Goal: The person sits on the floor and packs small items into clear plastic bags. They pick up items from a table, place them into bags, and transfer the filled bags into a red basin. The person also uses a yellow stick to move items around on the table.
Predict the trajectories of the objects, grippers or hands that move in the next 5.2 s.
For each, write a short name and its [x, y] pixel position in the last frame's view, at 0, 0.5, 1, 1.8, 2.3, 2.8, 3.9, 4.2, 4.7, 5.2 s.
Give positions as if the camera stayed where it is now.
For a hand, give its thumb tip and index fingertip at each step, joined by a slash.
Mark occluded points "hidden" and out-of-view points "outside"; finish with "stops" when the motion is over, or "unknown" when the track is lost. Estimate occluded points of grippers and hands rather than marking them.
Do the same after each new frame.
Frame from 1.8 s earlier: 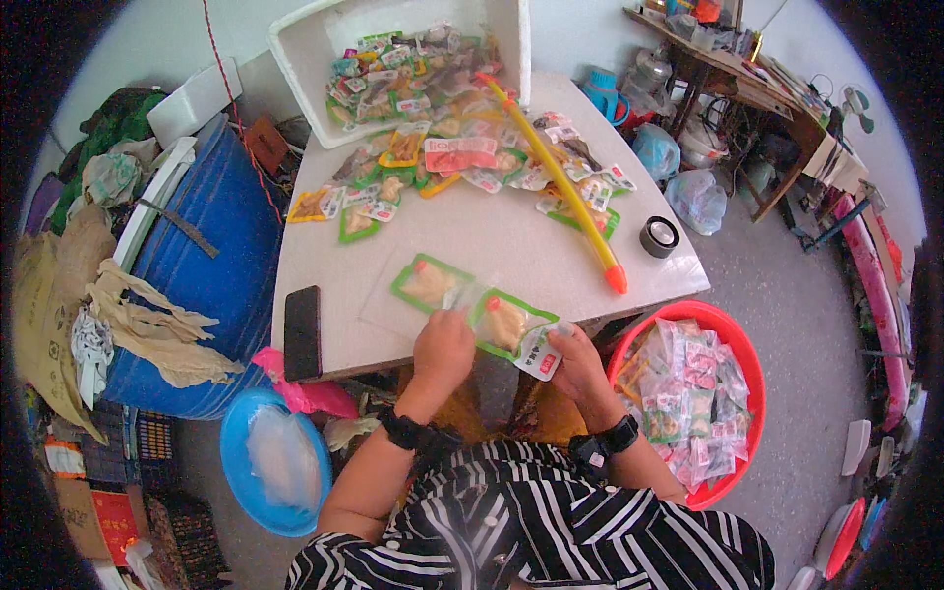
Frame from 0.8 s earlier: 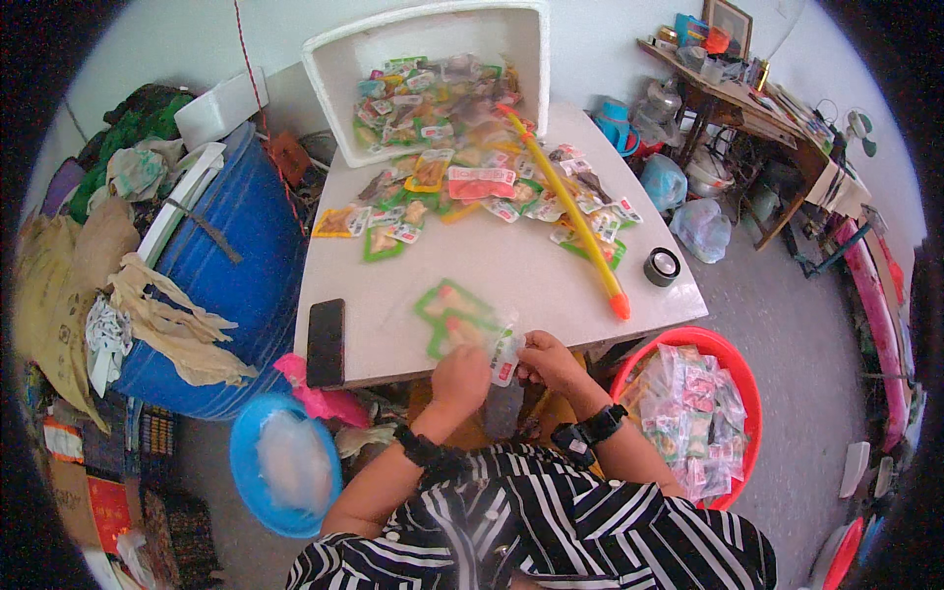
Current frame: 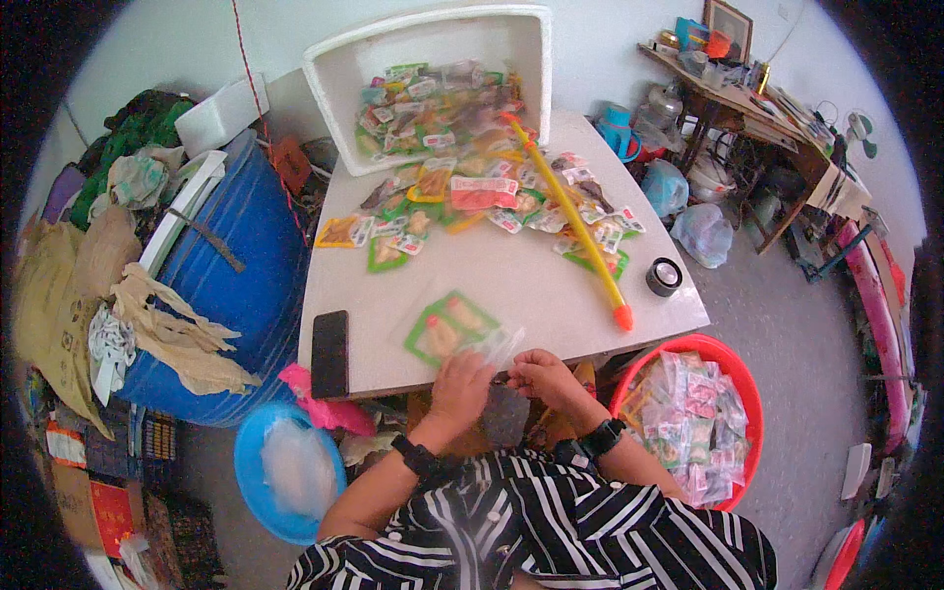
green snack packet: [470, 317] [444, 311] [462, 382] [464, 351] [457, 356] [437, 389] [671, 362] [652, 395] hidden hidden
green snack packet: [441, 341] [437, 322] [507, 377] [500, 359] [498, 370] [495, 402] [684, 376] [669, 407] hidden hidden
clear plastic bag: [454, 332] [447, 315] [495, 366] [497, 348] [492, 356] [480, 387] [685, 365] [661, 388] stops
left hand: [486, 383]/[491, 366] [429, 301]/[437, 299] [456, 341]/[468, 333] [468, 356]/[454, 363] [456, 363]/[440, 369] [438, 400]/[447, 396] [419, 427]/[420, 425] [417, 432]/[418, 431] [400, 436]/[400, 435] [297, 453]/[286, 446]
right hand: [515, 367]/[513, 365] [547, 334]/[546, 329] [526, 353]/[520, 346] [547, 326]/[528, 326] [557, 348]/[519, 323] [531, 379]/[524, 376] [695, 385]/[695, 379] [670, 444]/[672, 438] [643, 388]/[643, 384] [530, 349]/[529, 343]

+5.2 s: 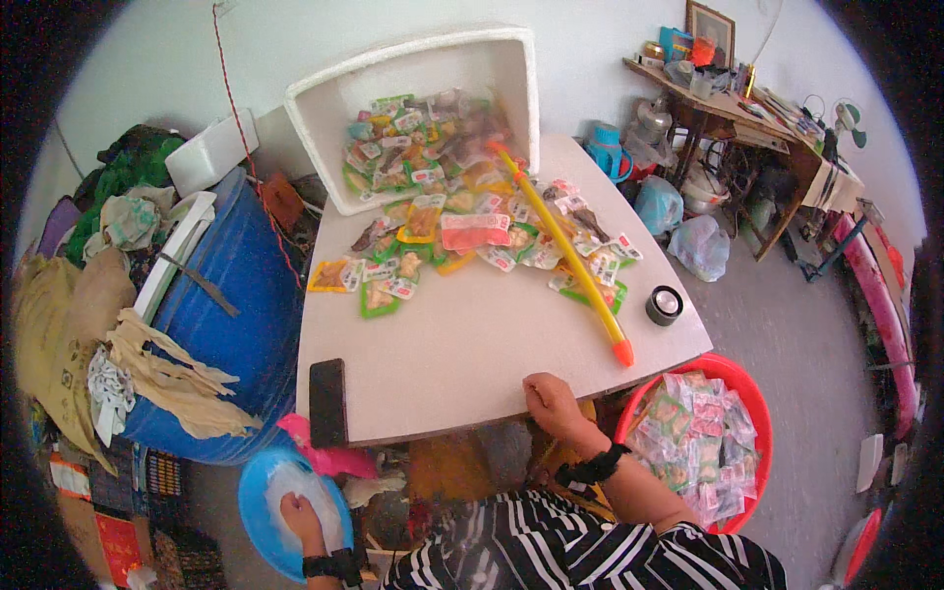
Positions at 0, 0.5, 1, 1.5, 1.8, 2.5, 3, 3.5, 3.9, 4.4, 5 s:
clear plastic bag: hidden [302, 500] [303, 500] [303, 503] [307, 498] [449, 408] [468, 382] [459, 367] [464, 365] [444, 364] [435, 367]
left hand: [301, 498]/[290, 491] [338, 522]/[326, 516] [329, 523]/[324, 521] [305, 520]/[305, 521] [279, 485]/[282, 487] [441, 375]/[440, 385] [451, 348]/[452, 353] [493, 397]/[476, 392] [486, 391]/[478, 393] [470, 375]/[467, 381] [451, 376]/[449, 378]
right hand: [528, 390]/[528, 385] [525, 389]/[525, 377] [528, 386]/[526, 377] [528, 383]/[528, 378] [526, 386]/[525, 377] [485, 380]/[486, 369] [486, 378]/[490, 362] [493, 350]/[493, 347] [508, 350]/[508, 342] [474, 369]/[476, 362] [502, 318]/[502, 313]

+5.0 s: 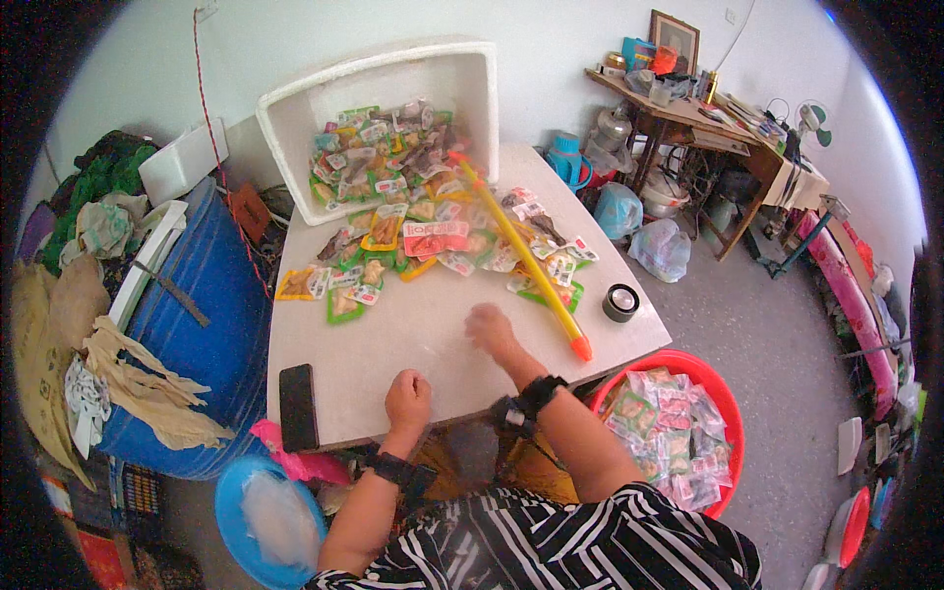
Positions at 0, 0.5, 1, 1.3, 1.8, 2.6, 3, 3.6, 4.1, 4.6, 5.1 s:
clear plastic bag: [404, 369] [408, 361] [408, 362] [403, 359] [413, 364] [417, 365] [433, 368] [420, 371] [410, 381] [406, 381] [364, 395]
light blue snack packet: hidden [498, 254] [510, 299] [510, 336] [509, 339] [492, 381] [466, 372] [432, 350] [422, 350] [422, 350] [382, 359]
left hand: [420, 376]/[418, 378] [433, 378]/[430, 379] [428, 379]/[425, 376] [419, 372]/[415, 370] [432, 380]/[428, 378] [434, 374]/[430, 363] [456, 385]/[458, 371] [466, 389]/[465, 378] [440, 434]/[430, 409] [414, 429]/[411, 426] [323, 417]/[322, 413]
right hand: [468, 320]/[468, 316] [503, 272]/[505, 264] [511, 327]/[519, 333] [533, 360]/[535, 348] [556, 365]/[555, 361] [540, 383]/[537, 378] [506, 374]/[499, 368] [478, 376]/[477, 376] [477, 349]/[489, 323] [479, 342]/[482, 333] [434, 364]/[435, 357]

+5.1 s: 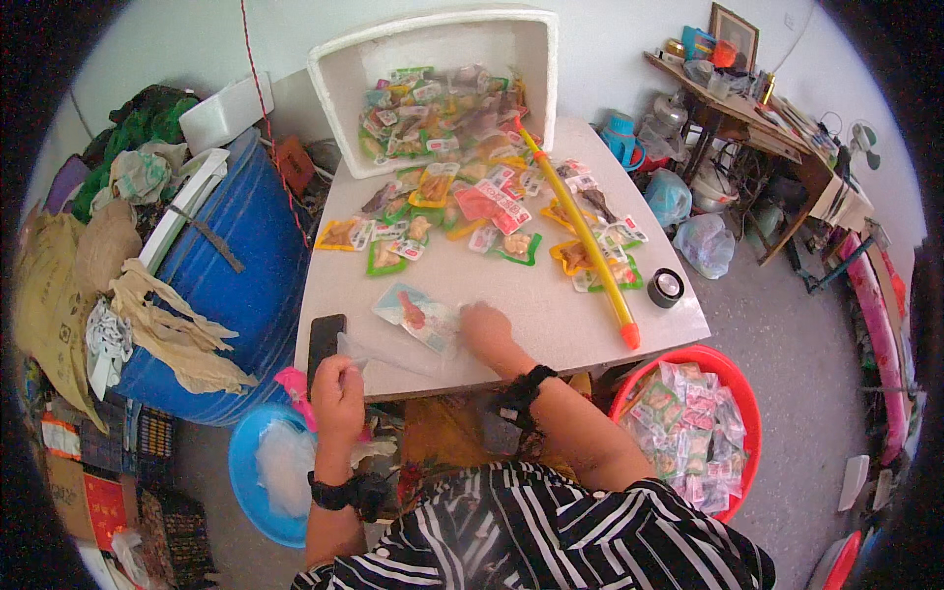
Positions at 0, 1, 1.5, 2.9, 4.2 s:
clear plastic bag: [395, 351] [484, 335] [475, 318] [464, 297] [460, 293]
yellow snack packet: [577, 260] [577, 260] [577, 260] [574, 258] [539, 276]
left hand: [351, 370]/[350, 367] [463, 374]/[465, 368] [448, 340]/[449, 332] [468, 329]/[460, 332] [466, 323]/[459, 318]
right hand: [469, 327]/[470, 321] [523, 325]/[514, 320] [513, 323]/[514, 314] [546, 281]/[548, 272] [537, 287]/[538, 278]

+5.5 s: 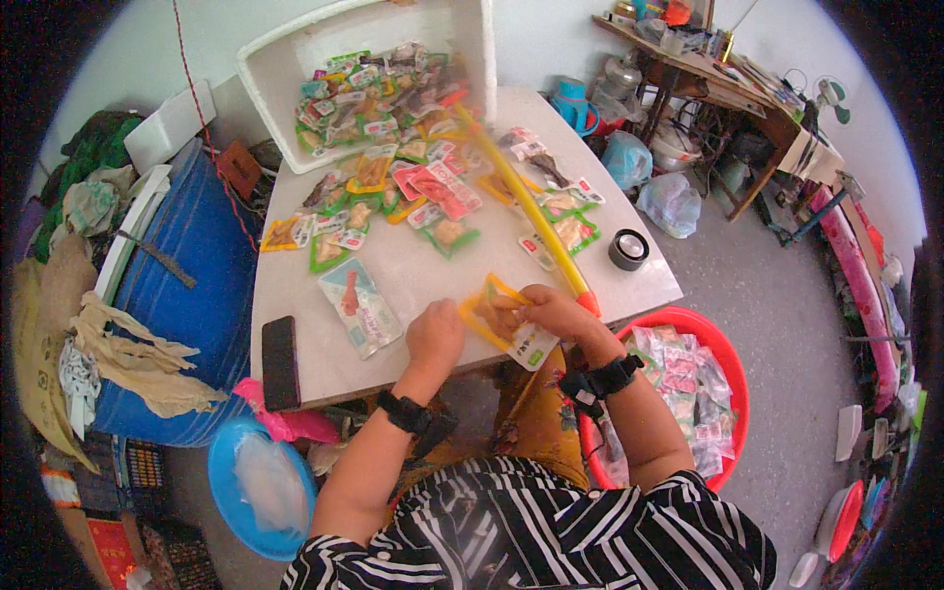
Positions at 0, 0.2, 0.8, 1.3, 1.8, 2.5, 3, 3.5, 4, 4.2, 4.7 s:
clear plastic bag: [428, 288] [431, 288] [437, 292] [452, 296] [438, 293] stops
yellow snack packet: [507, 320] [509, 328] [485, 317] [479, 311] [445, 292] [439, 287] stops
yellow snack packet: [504, 190] [504, 190] [504, 190] [504, 190] [504, 190] [504, 190] [504, 190] [508, 186] [503, 191] [484, 203] [506, 292]
left hand: [455, 314]/[451, 314] [467, 316]/[465, 316] [477, 323]/[479, 313] [483, 327]/[485, 320] [471, 319]/[471, 319] [475, 324]/[475, 320] [476, 332]/[471, 331] stops
right hand: [516, 315]/[500, 307] [512, 320]/[496, 312] [503, 305]/[498, 296] [513, 321]/[510, 312] [486, 314]/[485, 305] [497, 290]/[497, 285] [509, 232]/[510, 229] [513, 207]/[513, 196] [507, 208]/[510, 208] [507, 222]/[510, 221] [523, 329]/[521, 320]

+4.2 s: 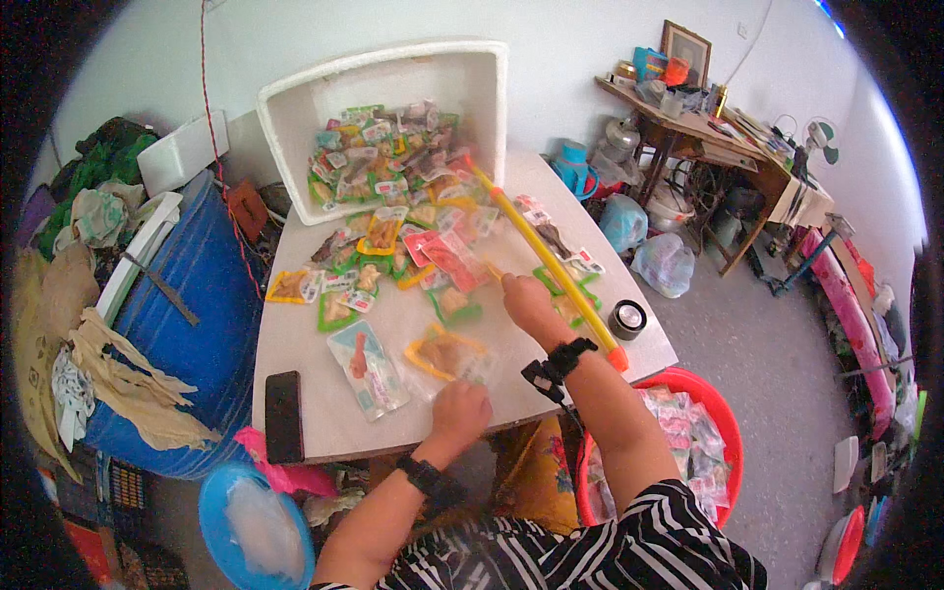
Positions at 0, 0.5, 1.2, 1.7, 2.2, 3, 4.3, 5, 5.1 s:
clear plastic bag: [447, 361] [445, 360] [441, 357] [444, 358] [445, 358] [453, 371] [451, 352] [481, 400] [482, 400]
yellow snack packet: [448, 355] [444, 355] [442, 353] [444, 353] [445, 353] [458, 359] [454, 342] [469, 426] [475, 424]
yellow snack packet: [491, 276] [511, 364] [517, 380] [530, 380] [529, 391] [468, 383] [458, 358] [513, 428] [521, 429]
left hand: [485, 400]/[478, 400] [482, 399]/[474, 398] [478, 396]/[483, 382] [475, 391]/[473, 391] [483, 384]/[477, 387] [496, 394]/[489, 394] [469, 365]/[464, 365] [426, 352]/[437, 352] [401, 355]/[413, 349]
right hand: [511, 293]/[513, 291] [524, 397]/[522, 389] [539, 396]/[561, 375] [555, 375]/[558, 370] [555, 383]/[557, 377] [510, 383]/[507, 392] [534, 373]/[534, 366] [520, 407]/[515, 403] [520, 407]/[520, 407]

